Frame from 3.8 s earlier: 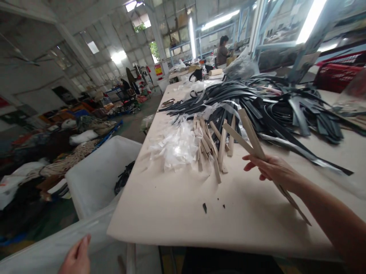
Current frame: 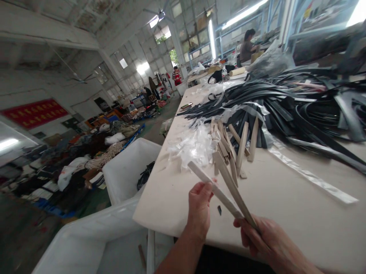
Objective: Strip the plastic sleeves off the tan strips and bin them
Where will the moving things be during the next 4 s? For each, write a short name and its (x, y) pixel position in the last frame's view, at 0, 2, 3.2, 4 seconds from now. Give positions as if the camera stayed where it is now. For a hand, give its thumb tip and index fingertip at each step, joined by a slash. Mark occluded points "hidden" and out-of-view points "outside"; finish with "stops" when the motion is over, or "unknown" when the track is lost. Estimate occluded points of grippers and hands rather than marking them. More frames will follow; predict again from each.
tan strip: (242, 208) (270, 173) (234, 190) (244, 192)
clear plastic sleeve: hidden hidden (217, 190) (224, 193)
left hand: (217, 189)/(220, 189) (142, 189)/(144, 188) (214, 201)/(223, 200) (220, 204)/(228, 203)
right hand: (238, 217)/(238, 231) (264, 179)/(261, 185) (220, 185)/(225, 198) (231, 187)/(237, 199)

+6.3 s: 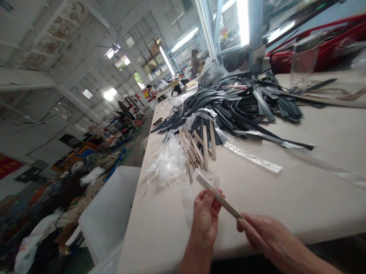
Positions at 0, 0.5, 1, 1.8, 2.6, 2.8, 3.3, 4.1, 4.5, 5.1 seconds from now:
tan strip: (232, 211) (217, 204) (212, 204) (153, 224) hidden hidden hidden hidden hidden hidden
tan strip: (202, 173) (202, 173) (202, 173) (202, 173) (202, 173) (202, 173) (202, 173) (202, 173) (202, 173) (201, 165)
clear plastic sleeve: (203, 181) (198, 185) (208, 200) (146, 220) hidden hidden hidden hidden hidden hidden
clear plastic sleeve: hidden hidden hidden (175, 203) (175, 203) (175, 203) (174, 199) (177, 194) (181, 194) (121, 209)
left hand: (207, 189)/(209, 190) (203, 193)/(207, 187) (197, 191)/(201, 191) (131, 213)/(140, 207) (122, 241)/(125, 237) (180, 222)/(176, 211) (174, 213)/(176, 210) (184, 217)/(183, 210) (187, 209)/(191, 213) (110, 205)/(114, 210)

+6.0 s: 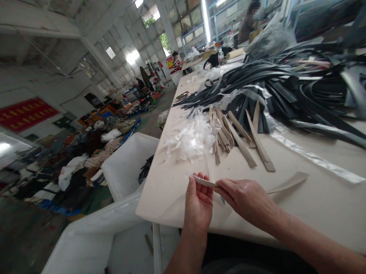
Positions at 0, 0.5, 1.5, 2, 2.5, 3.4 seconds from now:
tan strip: (252, 191) (246, 191) (205, 193) (204, 199) (204, 199) (194, 205)
clear plastic sleeve: (196, 180) (188, 176) (186, 181) (199, 196) (198, 194) (181, 194)
left hand: (190, 176)/(194, 175) (187, 178)/(189, 178) (183, 181)/(186, 178) (169, 175)/(172, 172) (182, 183)/(185, 175) (186, 201)/(177, 186)
right hand: (216, 188)/(222, 194) (215, 189)/(216, 189) (216, 202)/(224, 216) (216, 209)/(223, 223) (209, 207)/(216, 220) (199, 215)/(202, 226)

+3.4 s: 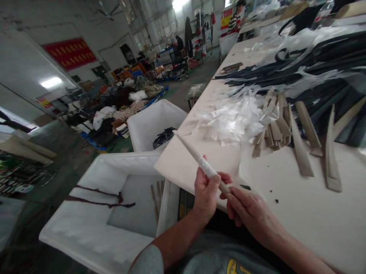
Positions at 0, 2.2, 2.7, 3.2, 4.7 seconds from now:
bunch of tan strips: (316, 141) (333, 143) (334, 138) outside outside
right hand: (226, 194)/(222, 204) (322, 143)/(329, 143) (320, 130)/(323, 132) outside/(347, 195) outside

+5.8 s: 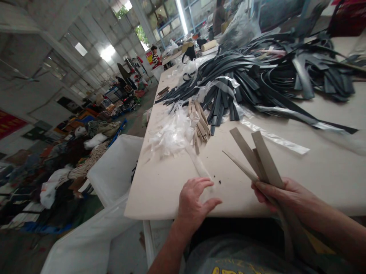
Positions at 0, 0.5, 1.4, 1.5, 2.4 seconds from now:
bunch of tan strips: (273, 190) (241, 193) (237, 178) (250, 188) (241, 209)
clear plastic sleeve: (201, 170) (207, 184) (189, 169) (178, 165) (183, 166)
left hand: (223, 202)/(217, 188) (206, 193)/(208, 194) (189, 174)/(188, 176) (179, 169)/(178, 171) (192, 176)/(191, 175)
right hand: (253, 181)/(262, 204) (211, 181)/(214, 186) (225, 178)/(225, 187) (236, 186)/(238, 197) (235, 212)/(241, 229)

